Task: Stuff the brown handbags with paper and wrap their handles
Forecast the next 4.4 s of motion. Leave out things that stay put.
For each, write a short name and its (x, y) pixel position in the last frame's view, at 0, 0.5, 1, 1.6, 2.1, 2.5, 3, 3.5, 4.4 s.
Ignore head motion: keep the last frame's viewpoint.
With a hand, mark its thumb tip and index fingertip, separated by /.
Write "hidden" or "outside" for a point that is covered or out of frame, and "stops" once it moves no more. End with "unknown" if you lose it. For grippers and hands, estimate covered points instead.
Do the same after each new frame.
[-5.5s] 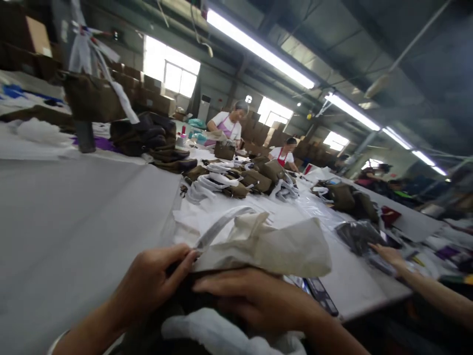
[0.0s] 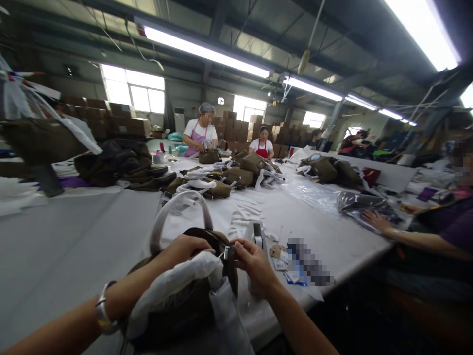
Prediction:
brown handbag with white-wrapped handles: (181, 294) (180, 291) (193, 288) (183, 289) (187, 291) (182, 312) (188, 300) (179, 318) (178, 335)
left hand: (213, 253)/(211, 260) (226, 256)/(226, 262) unknown
right hand: (235, 242)/(230, 244) (234, 251)/(232, 247) (243, 242)/(242, 237) (240, 244)/(243, 240) (234, 267)/(232, 261) (245, 268)/(248, 254) (219, 257)/(231, 234) (223, 251)/(214, 265) (207, 247)/(203, 239)

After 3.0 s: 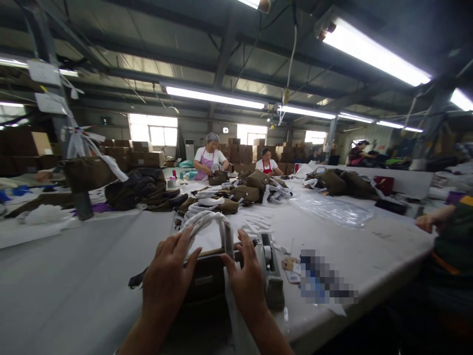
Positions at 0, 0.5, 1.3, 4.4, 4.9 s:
brown handbag with white-wrapped handles: (203, 288) (196, 300) (196, 314) hidden hidden
left hand: (197, 244)/(191, 226) (191, 246)/(190, 258) (202, 236)/(200, 248) unknown
right hand: (228, 253)/(238, 233) (230, 244)/(224, 260) (218, 244)/(214, 238) (250, 237)/(255, 238) unknown

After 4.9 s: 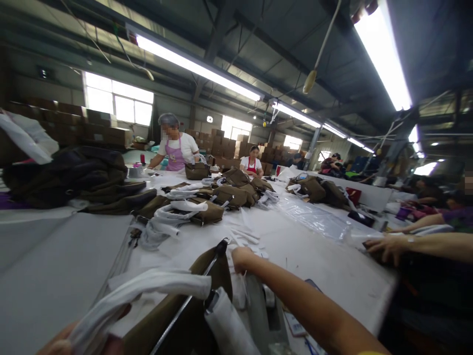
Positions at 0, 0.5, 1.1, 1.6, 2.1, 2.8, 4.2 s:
white wrapping strip: hidden (239, 256) outside outside outside hidden hidden

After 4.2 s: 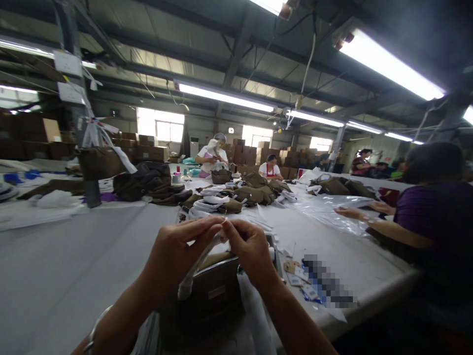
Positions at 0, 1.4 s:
brown handbag with white-wrapped handles: (211, 301) (218, 294)
white wrapping strip: (223, 233) (232, 239)
left hand: (218, 228)/(223, 221) (223, 247)/(224, 232)
right hand: (223, 222)/(215, 229) (250, 249)/(243, 234)

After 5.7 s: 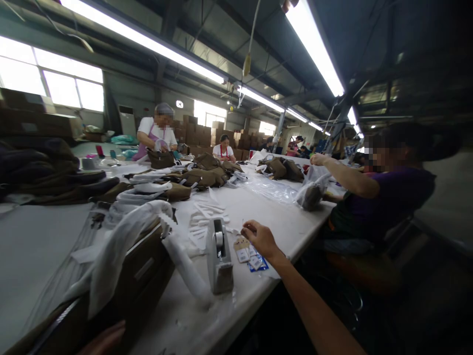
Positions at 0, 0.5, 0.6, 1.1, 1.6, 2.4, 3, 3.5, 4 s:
brown handbag with white-wrapped handles: (126, 291) (126, 291) (126, 291) (126, 291) (108, 320) (105, 324) (98, 324) stops
thin plastic tag fastener: (243, 225) (196, 319) (190, 329) (175, 291) (135, 274) (112, 293) (154, 294) (127, 313) (130, 308)
right hand: (244, 230)/(241, 229) (206, 321)/(205, 321) (200, 325)/(197, 318) (171, 296)/(170, 299) (113, 292)/(91, 294) (119, 304)/(99, 296) (167, 297)/(158, 300) (147, 304)/(144, 308) (150, 301)/(140, 303)

